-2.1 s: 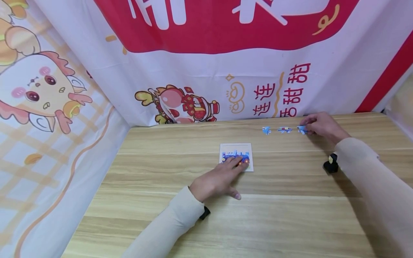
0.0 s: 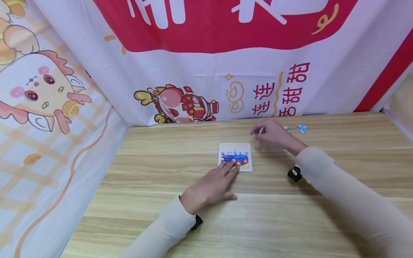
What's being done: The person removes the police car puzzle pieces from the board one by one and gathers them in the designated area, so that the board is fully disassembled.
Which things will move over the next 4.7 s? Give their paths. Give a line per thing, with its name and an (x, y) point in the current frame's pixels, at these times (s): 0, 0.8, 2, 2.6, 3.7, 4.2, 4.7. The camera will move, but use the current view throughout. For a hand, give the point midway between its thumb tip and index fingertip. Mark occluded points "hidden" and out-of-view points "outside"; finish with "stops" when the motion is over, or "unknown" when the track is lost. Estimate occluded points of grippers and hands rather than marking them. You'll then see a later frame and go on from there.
right hand: (249, 136) (226, 152) (225, 155) (224, 155) (221, 153) (222, 152) (224, 146)

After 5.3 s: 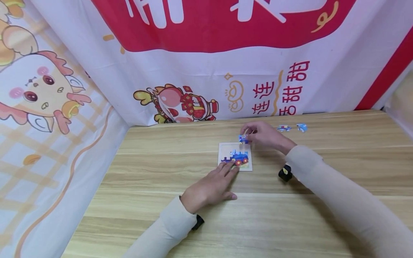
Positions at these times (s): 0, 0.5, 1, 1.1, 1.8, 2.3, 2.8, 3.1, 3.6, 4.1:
blue and white edge puzzle piece with yellow spot: (244, 139) (259, 137) (268, 138) (267, 138) (269, 139) (269, 139) (269, 139) (269, 139) (269, 139) hidden
right hand: (240, 136) (255, 133) (263, 134) (264, 134) (264, 135) (264, 137) (264, 137) (264, 137) (264, 135) (249, 139)

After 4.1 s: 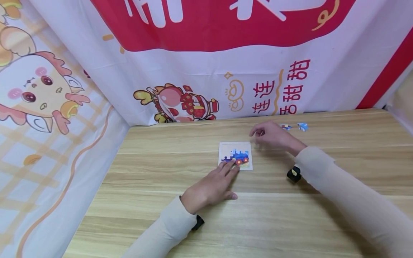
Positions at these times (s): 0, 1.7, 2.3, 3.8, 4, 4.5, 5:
blue and white center puzzle piece: (235, 154) (234, 155) (234, 154) (235, 153) (236, 152) (242, 146) (261, 137)
right hand: (250, 138) (233, 152) (234, 152) (233, 149) (233, 149) (239, 142) (258, 133)

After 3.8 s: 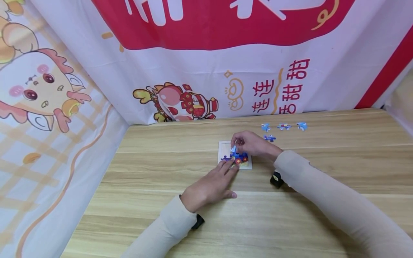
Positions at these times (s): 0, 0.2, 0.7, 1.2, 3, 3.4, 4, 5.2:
blue and white center puzzle piece: (234, 152) (235, 151) (241, 145) (261, 136) (288, 137) stops
right hand: (232, 148) (233, 148) (239, 141) (257, 132) (284, 132) stops

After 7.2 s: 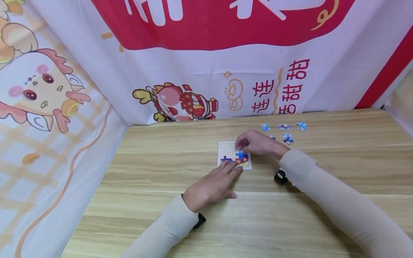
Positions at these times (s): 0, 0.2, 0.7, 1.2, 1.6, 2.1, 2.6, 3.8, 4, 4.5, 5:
blue car-front puzzle piece: (242, 154) (242, 154) (241, 154) (242, 154) (244, 150) (265, 142) (296, 136) (305, 139) stops
right hand: (237, 151) (237, 150) (238, 151) (239, 151) (241, 146) (261, 138) (292, 131) (301, 134) stops

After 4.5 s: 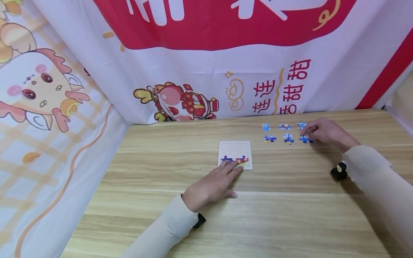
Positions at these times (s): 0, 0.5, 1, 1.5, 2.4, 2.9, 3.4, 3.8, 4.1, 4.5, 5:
right hand: (302, 135) (302, 136) (301, 136) (283, 133) (235, 146) (225, 152) (223, 154) (222, 155) (222, 156) stops

